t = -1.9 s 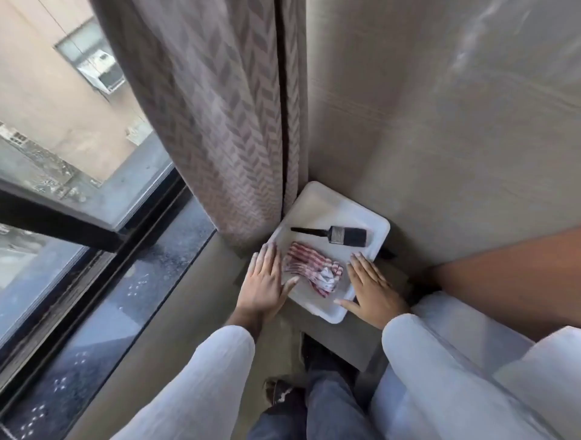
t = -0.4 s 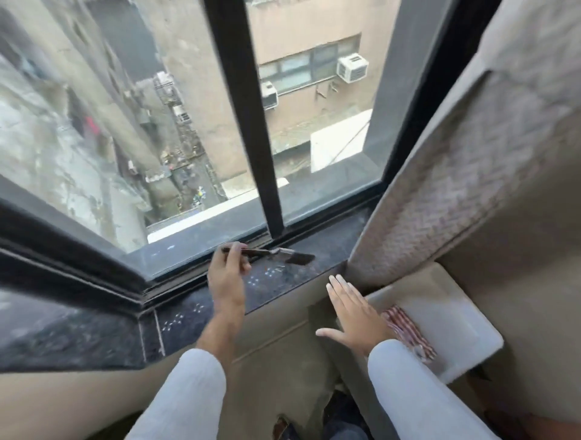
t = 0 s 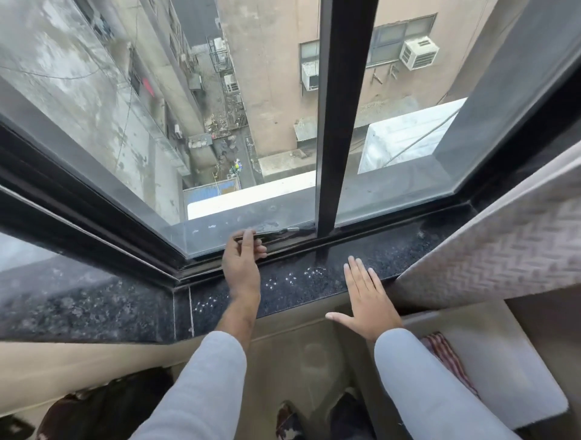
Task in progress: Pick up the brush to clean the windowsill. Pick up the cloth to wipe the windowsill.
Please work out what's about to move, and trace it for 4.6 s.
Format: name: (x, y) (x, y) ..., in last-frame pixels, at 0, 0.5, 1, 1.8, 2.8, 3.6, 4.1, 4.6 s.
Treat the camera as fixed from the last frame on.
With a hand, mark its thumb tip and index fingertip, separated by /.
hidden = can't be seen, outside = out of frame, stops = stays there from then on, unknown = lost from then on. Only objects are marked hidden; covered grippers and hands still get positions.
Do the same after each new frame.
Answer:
black paintbrush: (283, 234) (227, 253) (173, 268) (286, 244) (393, 236) (389, 238) stops
red and white striped cloth: (448, 359) (448, 359) (448, 359) (448, 359) (448, 359) (449, 375) (476, 355) (309, 263)
left hand: (249, 234)/(255, 234) (212, 262)/(213, 259) (179, 265)/(180, 267) (282, 258)/(281, 250) (364, 243)/(365, 243) (440, 342)/(447, 334) (476, 357)/(480, 344) (295, 282)/(298, 262)
right hand: (325, 312)/(348, 268) (326, 312)/(348, 267) (325, 312)/(348, 267) (326, 312)/(348, 266) (334, 315)/(356, 269) (451, 416)/(483, 401) (459, 360)/(457, 350) (345, 300)/(360, 271)

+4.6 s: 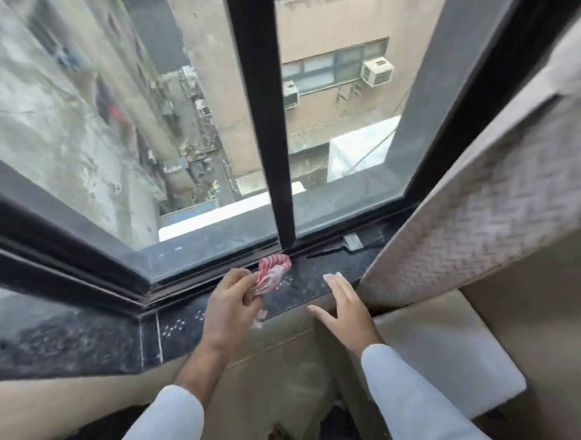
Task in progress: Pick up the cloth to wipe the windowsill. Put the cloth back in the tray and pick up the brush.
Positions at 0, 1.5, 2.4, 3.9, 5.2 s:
red and white striped cloth: (270, 274) (262, 252) (193, 305) (430, 361) hidden
left hand: (258, 295)/(260, 275) (260, 263)/(272, 253) (201, 321)/(203, 317) (415, 362)/(429, 368) (278, 305)/(256, 281)
right hand: (310, 307)/(323, 277) (293, 323)/(314, 276) (310, 318)/(330, 271) (441, 415)/(473, 405) (340, 261)/(334, 250)

